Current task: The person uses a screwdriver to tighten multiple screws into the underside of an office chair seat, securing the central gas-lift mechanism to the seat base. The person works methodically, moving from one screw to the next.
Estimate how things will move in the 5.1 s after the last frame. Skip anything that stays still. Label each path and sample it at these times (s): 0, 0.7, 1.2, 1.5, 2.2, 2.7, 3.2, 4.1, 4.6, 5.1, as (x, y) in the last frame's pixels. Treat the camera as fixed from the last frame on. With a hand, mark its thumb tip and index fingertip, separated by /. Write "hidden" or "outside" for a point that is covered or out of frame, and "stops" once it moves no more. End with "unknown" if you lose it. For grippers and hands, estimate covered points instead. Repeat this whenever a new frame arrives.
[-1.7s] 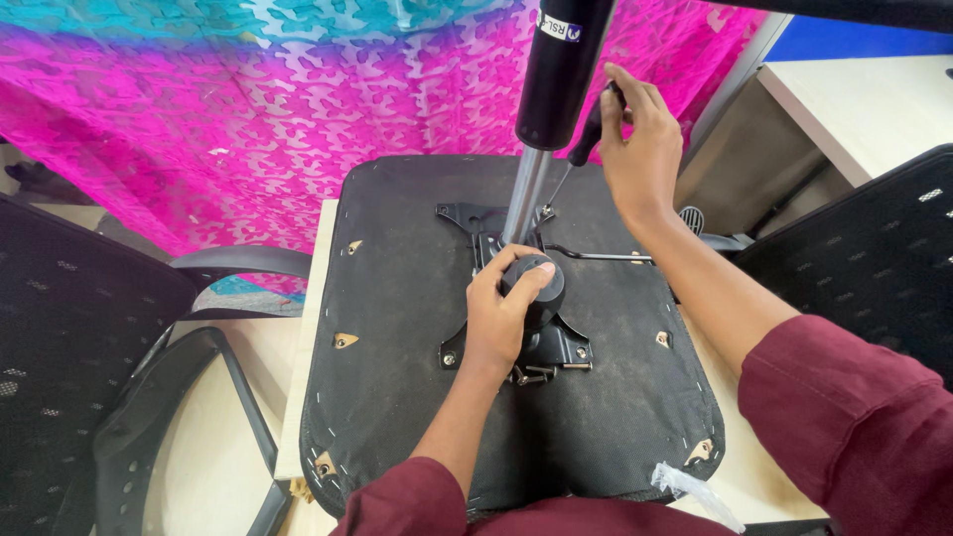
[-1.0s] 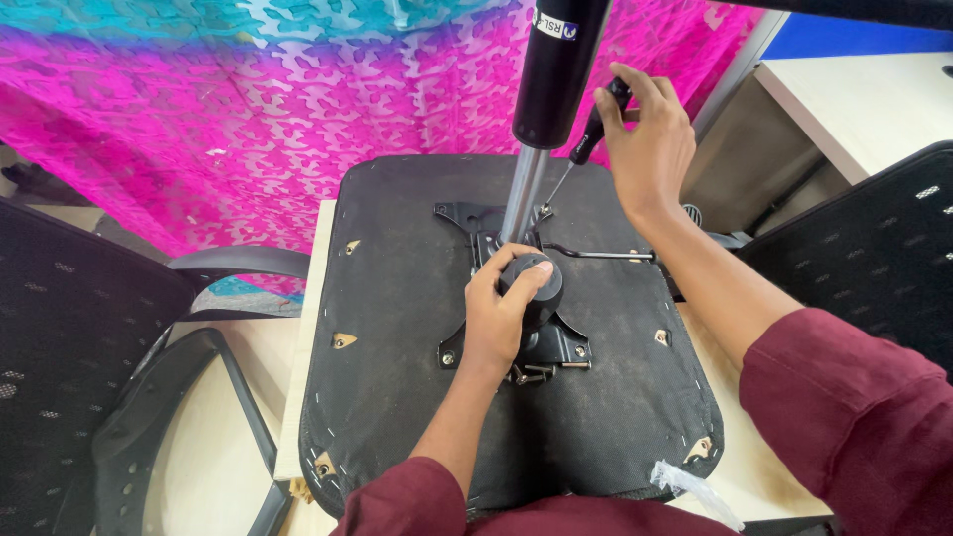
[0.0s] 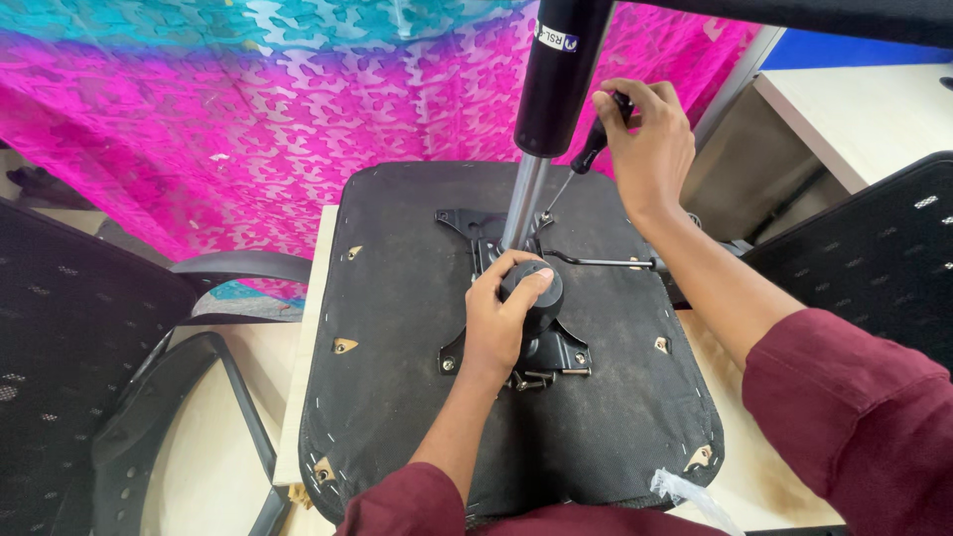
right hand: (602, 104)/(613, 91) (605, 102)/(614, 81) (607, 104)/(613, 66) (610, 99)/(617, 62) (600, 101)/(604, 71) (607, 108)/(608, 90) (605, 102)/(613, 61) (600, 95)/(604, 72) (593, 103)/(599, 76) (594, 108)/(601, 89)

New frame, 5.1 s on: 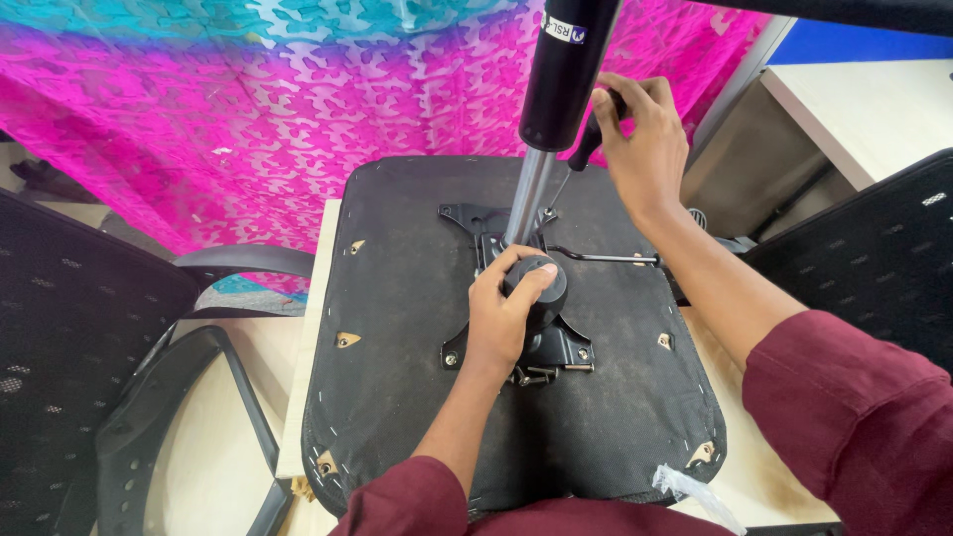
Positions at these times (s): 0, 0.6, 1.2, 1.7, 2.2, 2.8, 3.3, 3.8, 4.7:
right hand: (599, 97)/(606, 79) (598, 104)/(606, 86) (602, 80)/(604, 48) (601, 105)/(610, 85) (616, 75)/(613, 42) (605, 101)/(611, 82) (617, 81)/(613, 44) (606, 86)/(603, 64) (603, 85)/(602, 53)

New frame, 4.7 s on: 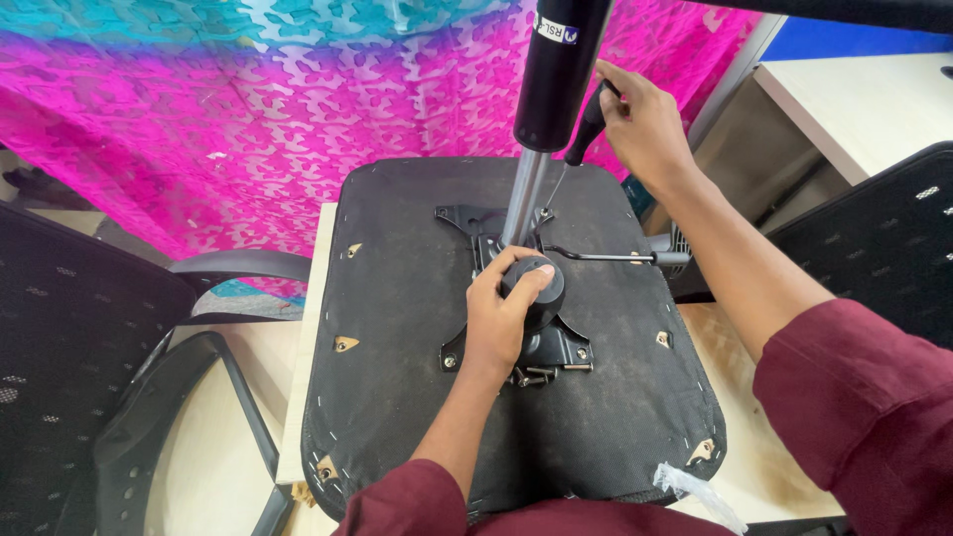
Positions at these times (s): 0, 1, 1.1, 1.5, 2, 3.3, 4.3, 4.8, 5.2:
black-handled screwdriver: (579, 147) (586, 152) (587, 153) (589, 163) (627, 199) (493, 250) (491, 256) stops
left hand: (546, 271)/(546, 273) (544, 271)/(544, 272) (543, 271)/(543, 272) (544, 265)/(545, 263) (495, 351)/(479, 348) (482, 386)/(466, 384) (436, 203)/(438, 205) (437, 200)/(441, 200) (452, 202)/(440, 186)
right hand: (595, 85)/(594, 55) (591, 99)/(630, 105) (588, 96)/(633, 108) (582, 108)/(615, 120) (657, 153)/(683, 164) (479, 195)/(495, 208) (474, 198)/(499, 216) stops

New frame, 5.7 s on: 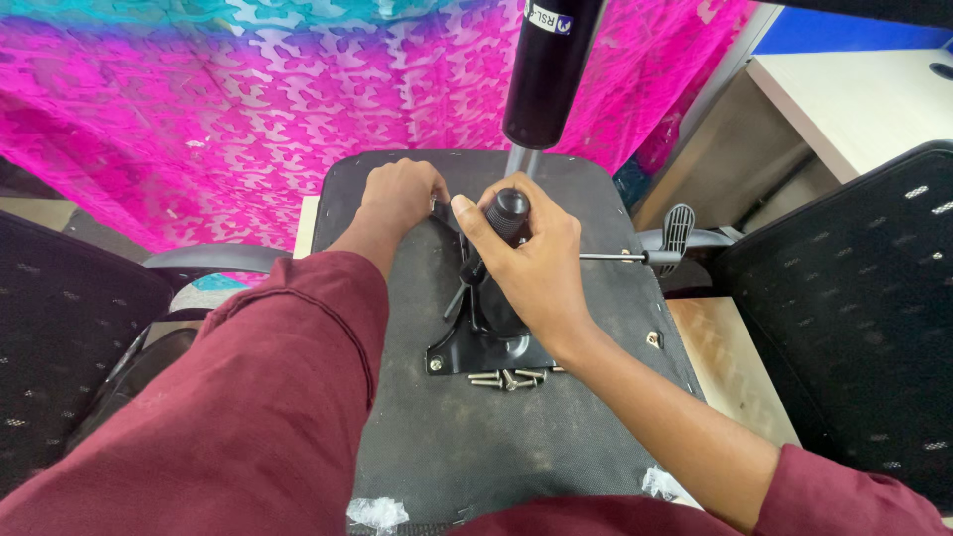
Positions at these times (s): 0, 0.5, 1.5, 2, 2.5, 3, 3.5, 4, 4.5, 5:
black-handled screwdriver: (478, 264) (479, 265) (477, 264) (478, 266) (479, 264) (470, 249) (414, 185) (394, 139) (400, 131) (421, 126)
left hand: (430, 201)/(441, 199) (433, 205)/(434, 198) (443, 206)/(433, 182) (439, 204)/(438, 182) (425, 184)/(446, 161) (459, 278)/(458, 214) (429, 185)/(388, 112) (395, 118)/(353, 60) (402, 111)/(368, 45) (429, 79)/(418, 38)
right hand: (460, 202)/(487, 223) (464, 202)/(488, 220) (463, 202)/(487, 223) (464, 204)/(488, 224) (460, 203)/(487, 222) (459, 208)/(488, 212) (469, 203)/(475, 187) (464, 199)/(465, 226) stops

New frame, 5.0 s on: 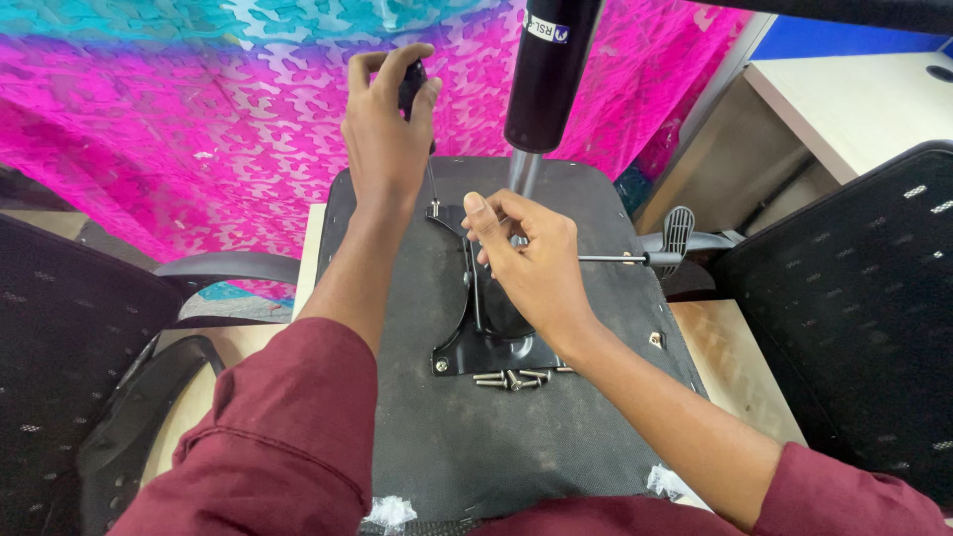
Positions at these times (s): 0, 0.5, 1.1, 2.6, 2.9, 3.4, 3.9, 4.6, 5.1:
left hand: (432, 85)/(421, 46) (436, 61)/(426, 22) (443, 62)/(437, 35) (455, 72)/(447, 45) (457, 76)/(445, 46) (451, 71)/(443, 21) (453, 63)/(442, 38) (460, 66)/(446, 43) (447, 62)/(450, 33)

